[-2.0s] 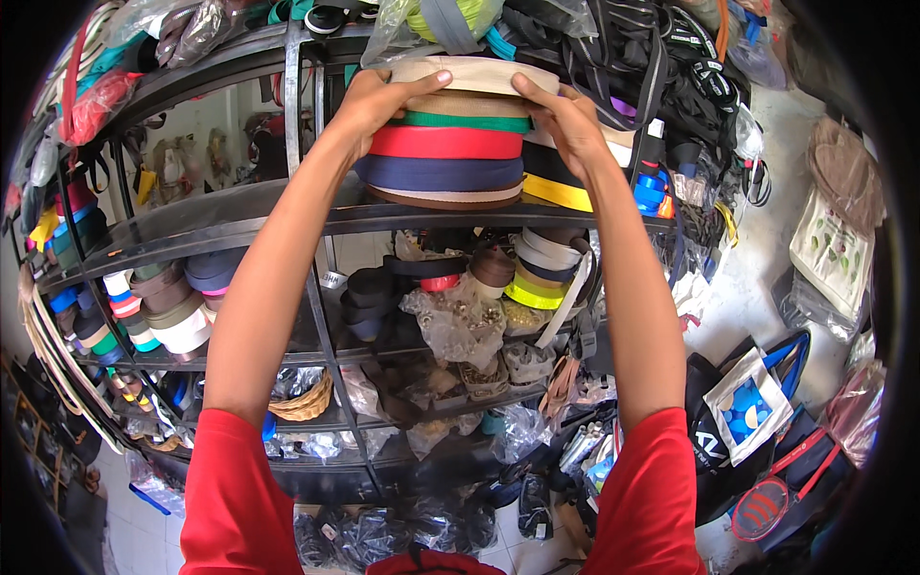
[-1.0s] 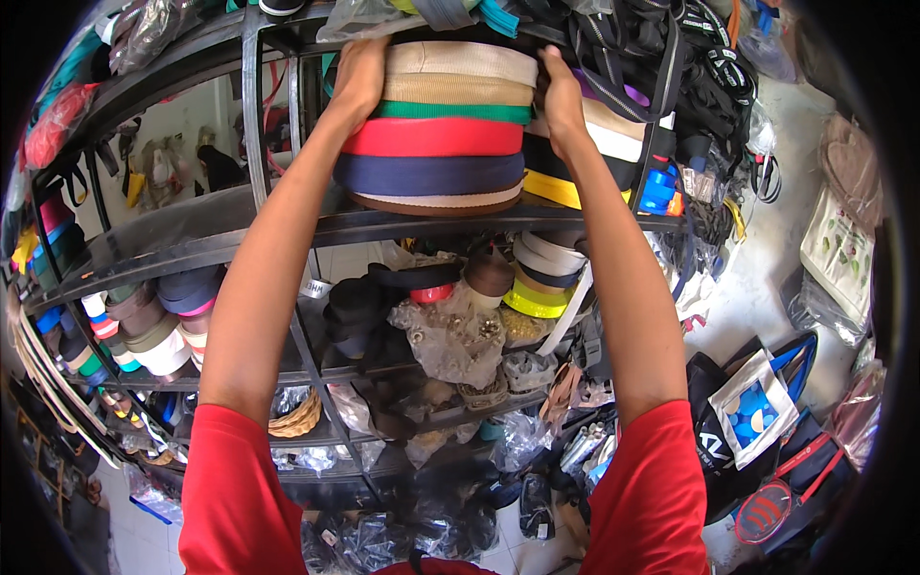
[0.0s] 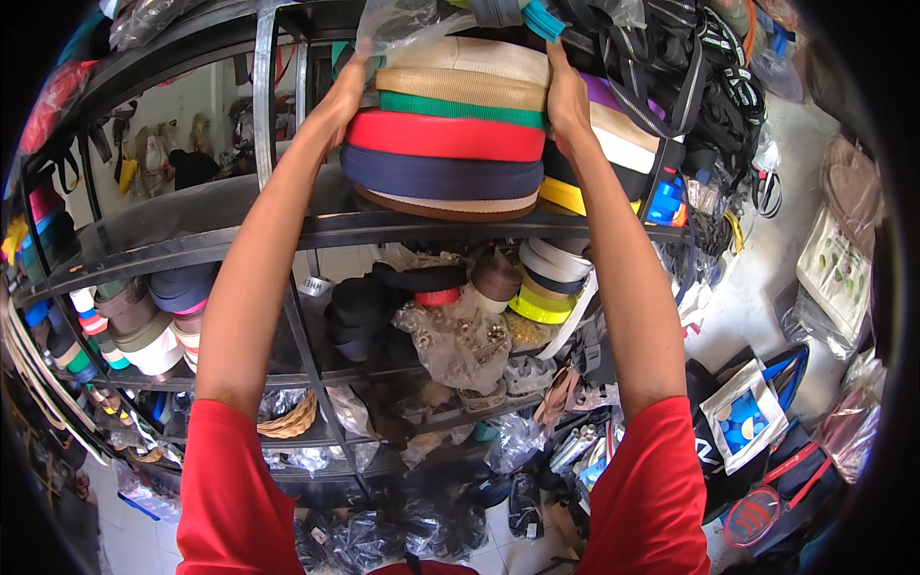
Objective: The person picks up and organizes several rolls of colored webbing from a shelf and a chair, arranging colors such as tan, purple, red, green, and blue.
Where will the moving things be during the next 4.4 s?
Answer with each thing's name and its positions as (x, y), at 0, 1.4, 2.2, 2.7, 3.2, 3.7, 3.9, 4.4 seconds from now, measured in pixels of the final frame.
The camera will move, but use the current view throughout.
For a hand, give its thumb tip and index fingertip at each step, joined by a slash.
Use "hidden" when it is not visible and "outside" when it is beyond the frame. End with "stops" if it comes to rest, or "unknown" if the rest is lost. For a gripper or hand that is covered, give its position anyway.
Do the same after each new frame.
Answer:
cream webbing roll: (467, 59) (494, 56) (495, 60) (472, 57) stops
left hand: (373, 35)/(367, 62) (442, 93)/(454, 67) (447, 99)/(457, 81) (469, 367)/(472, 353) outside outside outside outside
right hand: (549, 42)/(559, 65) (502, 96)/(500, 77) (505, 106)/(489, 83) (565, 330)/(567, 326) outside outside outside outside

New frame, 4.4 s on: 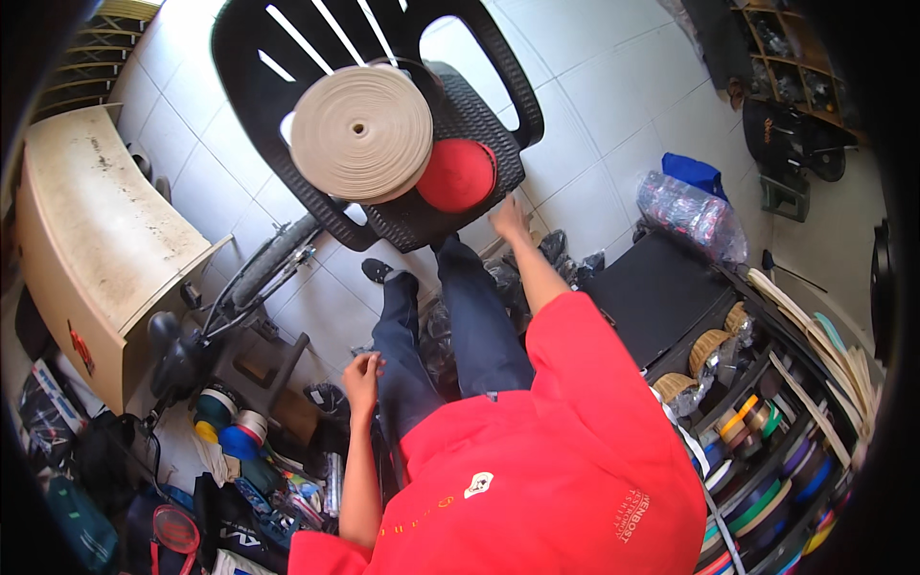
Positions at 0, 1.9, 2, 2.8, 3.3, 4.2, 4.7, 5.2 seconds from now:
red webbing roll: (456, 174) outside outside outside outside outside outside outside
left hand: (378, 353)/(382, 352) outside outside outside outside outside outside outside
right hand: (487, 213)/(509, 193) outside/(254, 573) outside outside outside outside outside outside

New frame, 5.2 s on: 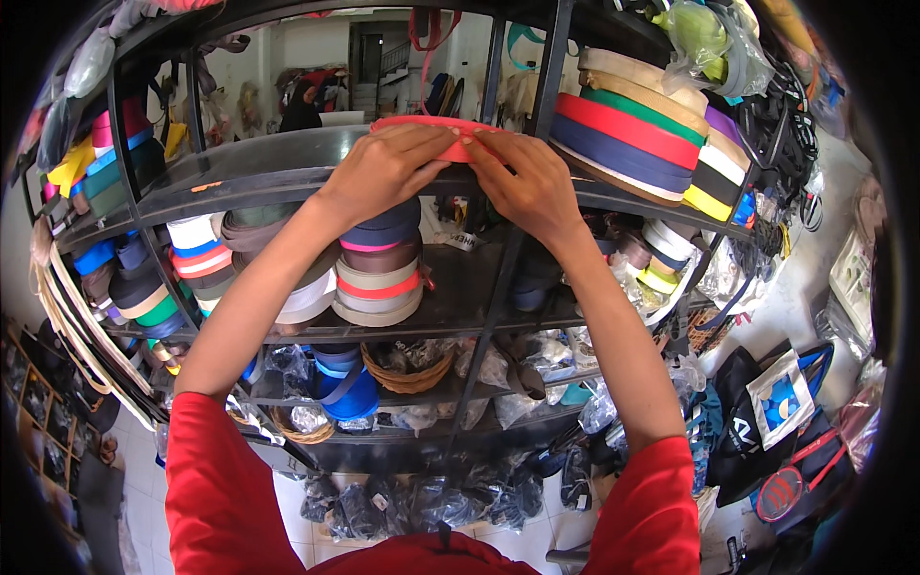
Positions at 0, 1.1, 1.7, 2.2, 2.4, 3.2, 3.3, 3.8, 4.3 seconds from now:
red webbing roll: (436, 137) (495, 142) (488, 137) (500, 141) (496, 138) hidden hidden hidden hidden
left hand: (438, 167)/(450, 136) (487, 136)/(456, 120) (423, 133)/(432, 118) (467, 124)/(465, 117) (501, 130)/(492, 123) (620, 327)/(621, 309) (620, 325)/(621, 308) (622, 309)/(620, 293) outside
right hand: (485, 166)/(474, 143) (542, 208)/(543, 190) (552, 165)/(557, 149) (556, 174)/(553, 156) (558, 174)/(559, 149) outside outside outside outside

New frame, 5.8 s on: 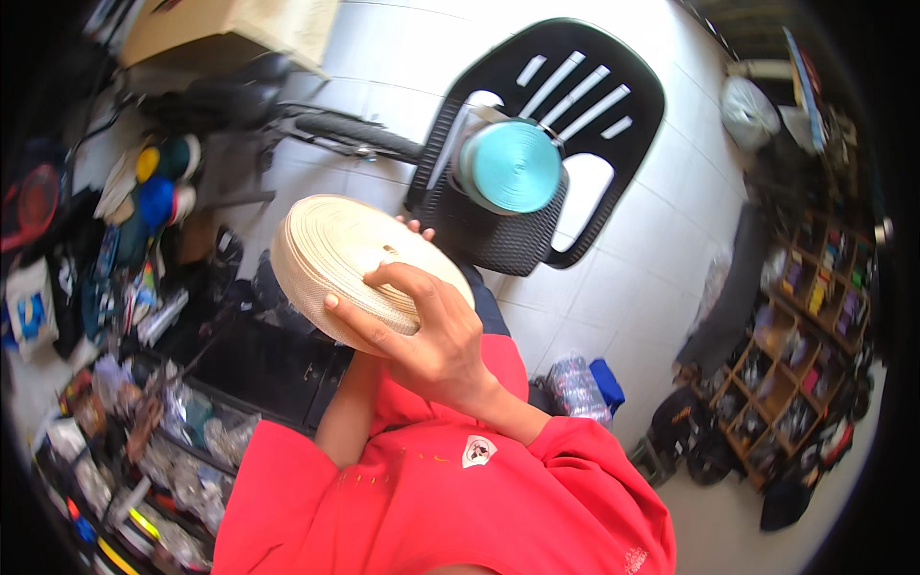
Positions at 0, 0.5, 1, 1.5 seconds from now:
tan webbing roll: (371, 273) (146, 449) (141, 486) (145, 508)
left hand: (358, 250)/(400, 224) (201, 336)/(201, 292) (171, 430)/(162, 403) (170, 485)/(162, 471)
right hand: (374, 318)/(344, 297) (209, 430)/(145, 420) (129, 480)/(100, 463) (106, 483)/(101, 470)

